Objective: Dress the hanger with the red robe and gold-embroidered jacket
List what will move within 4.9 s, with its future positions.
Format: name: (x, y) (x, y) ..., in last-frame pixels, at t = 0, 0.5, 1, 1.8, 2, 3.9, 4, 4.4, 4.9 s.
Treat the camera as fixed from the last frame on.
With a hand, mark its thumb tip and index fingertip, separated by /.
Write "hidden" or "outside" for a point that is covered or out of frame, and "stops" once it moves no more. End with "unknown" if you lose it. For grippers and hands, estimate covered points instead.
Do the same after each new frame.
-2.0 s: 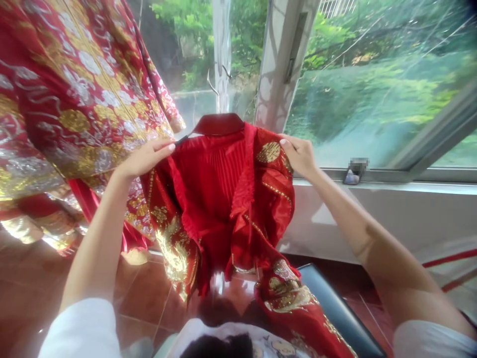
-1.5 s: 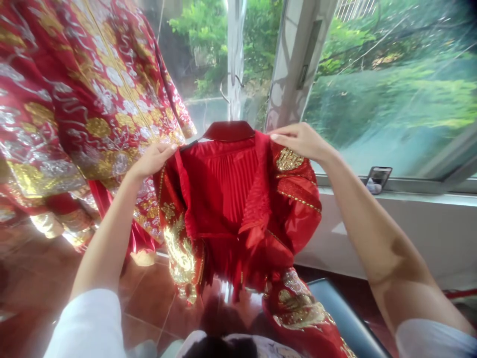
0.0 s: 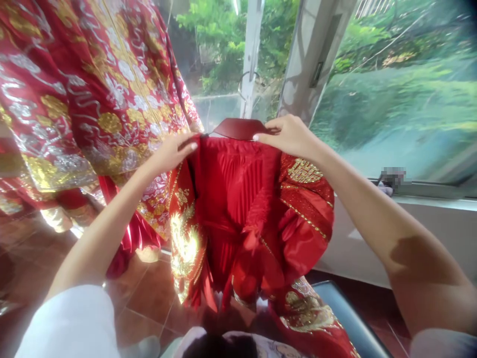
red pleated skirt with gold embroidery: (242, 219) (244, 210) (240, 213) (236, 210) (239, 208) (232, 207) (227, 209) (228, 207) (231, 207)
left hand: (196, 143)/(198, 144) (194, 133)/(177, 144) (188, 177)/(179, 173) (175, 141)/(179, 142) (202, 152)/(196, 148) unknown
right hand: (255, 138)/(268, 143) (288, 129)/(297, 148) (279, 125)/(279, 134) (275, 146)/(270, 135) (303, 183)/(300, 165) (269, 133)/(284, 147) (266, 132)/(282, 145) (267, 132)/(292, 142) (287, 138)/(306, 154)

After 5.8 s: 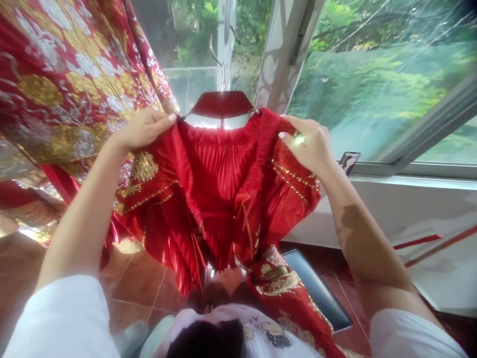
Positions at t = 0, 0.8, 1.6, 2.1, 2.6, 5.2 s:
red pleated skirt with gold embroidery: (220, 199) (233, 193) (220, 192) (237, 195) (228, 195) (221, 197)
dark red hanger with metal hook: (222, 103) (216, 104) (210, 103) (208, 101) (208, 103) (223, 104)
left hand: (180, 120)/(157, 134) (264, 108)/(255, 119) (259, 112)/(254, 119) (259, 112)/(255, 121) (253, 117)/(254, 124) (172, 107)/(161, 128)
right hand: (281, 134)/(277, 118) (312, 101)/(314, 113) (269, 161)/(274, 154) (300, 114)/(307, 127) (300, 128)/(295, 148) (257, 107)/(264, 123)

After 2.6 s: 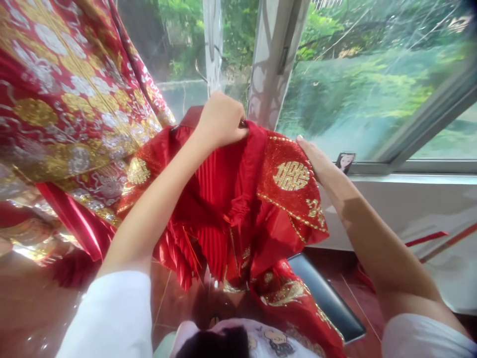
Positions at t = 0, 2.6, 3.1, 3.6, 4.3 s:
dark red hanger with metal hook: (200, 115) (213, 117) stops
left hand: (243, 127)/(245, 134) (163, 122)/(154, 142) (175, 122)/(171, 138) (156, 138)/(135, 157) (181, 215)/(178, 226)
right hand: (289, 135)/(288, 155) (245, 118)/(254, 132) unknown

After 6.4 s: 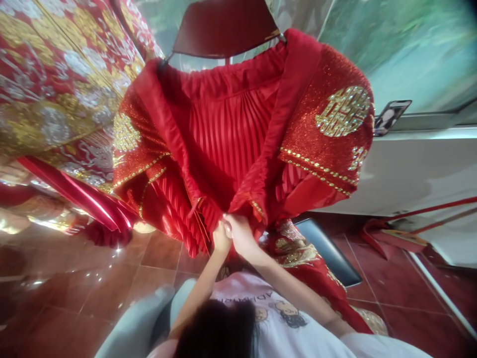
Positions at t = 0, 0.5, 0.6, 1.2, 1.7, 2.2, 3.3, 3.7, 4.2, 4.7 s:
red pleated skirt with gold embroidery: (235, 154) (234, 155) (234, 155) (229, 158) (227, 164) (228, 164) (229, 161) (230, 163) (229, 169) (228, 175)
right hand: (224, 214)/(230, 225) (226, 192)/(221, 203) (221, 189)/(222, 199) (224, 227)/(225, 238) (234, 209)/(235, 219) (235, 224)/(230, 226) (213, 227)/(212, 236) (214, 225)/(216, 237) (227, 218)/(223, 222) (302, 148)/(297, 154)

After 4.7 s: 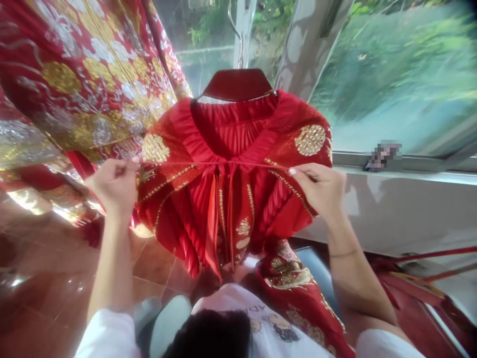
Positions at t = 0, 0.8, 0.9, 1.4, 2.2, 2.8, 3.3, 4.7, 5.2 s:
red pleated skirt with gold embroidery: (233, 184) (237, 190) (239, 192) (239, 197) (237, 195) (238, 190) (236, 193) (250, 191) (253, 187)
left hand: (131, 157)/(127, 171) (224, 168)/(225, 169) (223, 165)/(227, 159) (185, 161)/(190, 161) (229, 154)/(229, 157) (215, 150)/(210, 152) (217, 147)/(213, 139) (186, 102)/(178, 123) (175, 126)/(164, 122)
right hand: (294, 170)/(291, 175) (248, 162)/(248, 163) (250, 157)/(255, 157) (271, 162)/(263, 153) (237, 145)/(226, 113) (253, 142)/(246, 116) (259, 143)/(251, 123) (314, 91)/(316, 119) (307, 97)/(333, 114)

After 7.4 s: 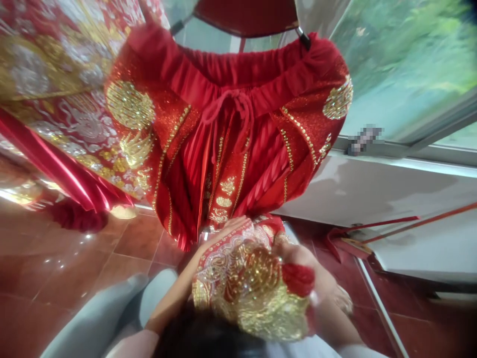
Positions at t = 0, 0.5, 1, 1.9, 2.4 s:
red gold-embroidered jacket: (253, 283) (261, 214) (182, 296) (10, 286) (41, 190)

